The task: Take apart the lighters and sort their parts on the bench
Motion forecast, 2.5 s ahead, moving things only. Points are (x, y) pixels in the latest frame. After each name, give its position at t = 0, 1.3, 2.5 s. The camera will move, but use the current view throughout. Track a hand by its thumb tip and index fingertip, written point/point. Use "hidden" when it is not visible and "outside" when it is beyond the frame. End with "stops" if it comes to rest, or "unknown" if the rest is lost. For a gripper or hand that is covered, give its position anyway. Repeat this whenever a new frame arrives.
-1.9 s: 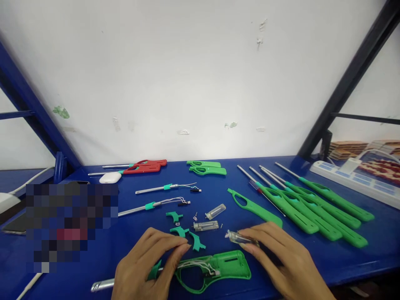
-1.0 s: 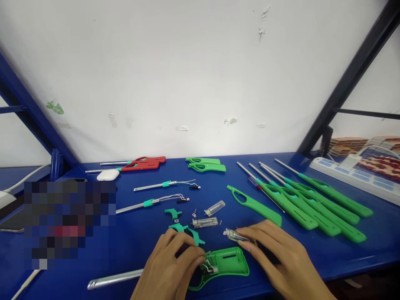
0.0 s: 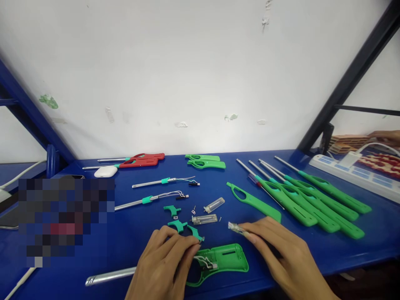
clear gas reservoir: (238, 228) (248, 231) (247, 235)
right hand: (249, 235)/(238, 228) (248, 220)/(240, 231) (244, 231)/(239, 236)

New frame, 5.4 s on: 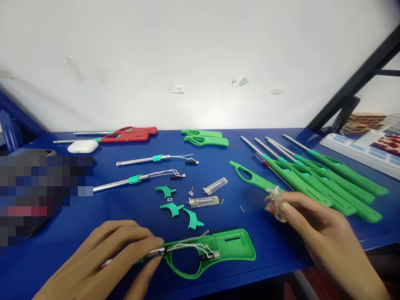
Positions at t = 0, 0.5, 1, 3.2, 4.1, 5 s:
clear gas reservoir: (277, 205) (274, 206) (270, 205) (276, 212) (265, 208) (247, 245)
metal nozzle tube with wired igniter: hidden hidden hidden (139, 259) (150, 227) (147, 222)
green lighter casing half, hollow side up: hidden hidden hidden (210, 253) (194, 224) (191, 222)
teal lighter trigger: (193, 219) (193, 219) (193, 219) (193, 219) (188, 204) (188, 205)
right hand: (274, 202)/(269, 204) (273, 208)/(272, 207) (271, 206)/(268, 208) (273, 213)/(277, 231) (264, 211)/(259, 214) (252, 244)/(243, 238)

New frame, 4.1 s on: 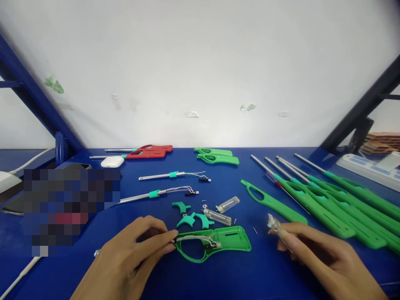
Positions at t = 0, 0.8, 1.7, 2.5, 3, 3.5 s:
clear gas reservoir: (279, 230) (262, 265) (243, 270) (223, 188) stops
metal nozzle tube with wired igniter: (169, 240) (166, 235) hidden (162, 171) stops
left hand: (172, 241)/(177, 240) (169, 237)/(176, 228) unknown
right hand: (279, 233)/(275, 237) (268, 267)/(258, 261) (245, 278)/(238, 266) (251, 170)/(246, 175) unknown

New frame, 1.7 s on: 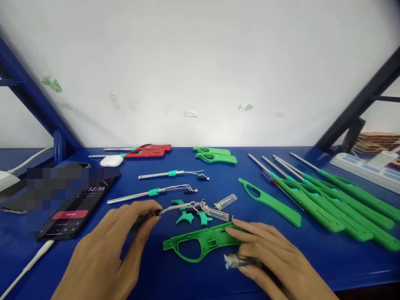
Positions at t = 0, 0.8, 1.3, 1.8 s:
clear gas reservoir: (239, 262) (221, 186) stops
right hand: (242, 270)/(235, 260) (248, 169)/(243, 174) unknown

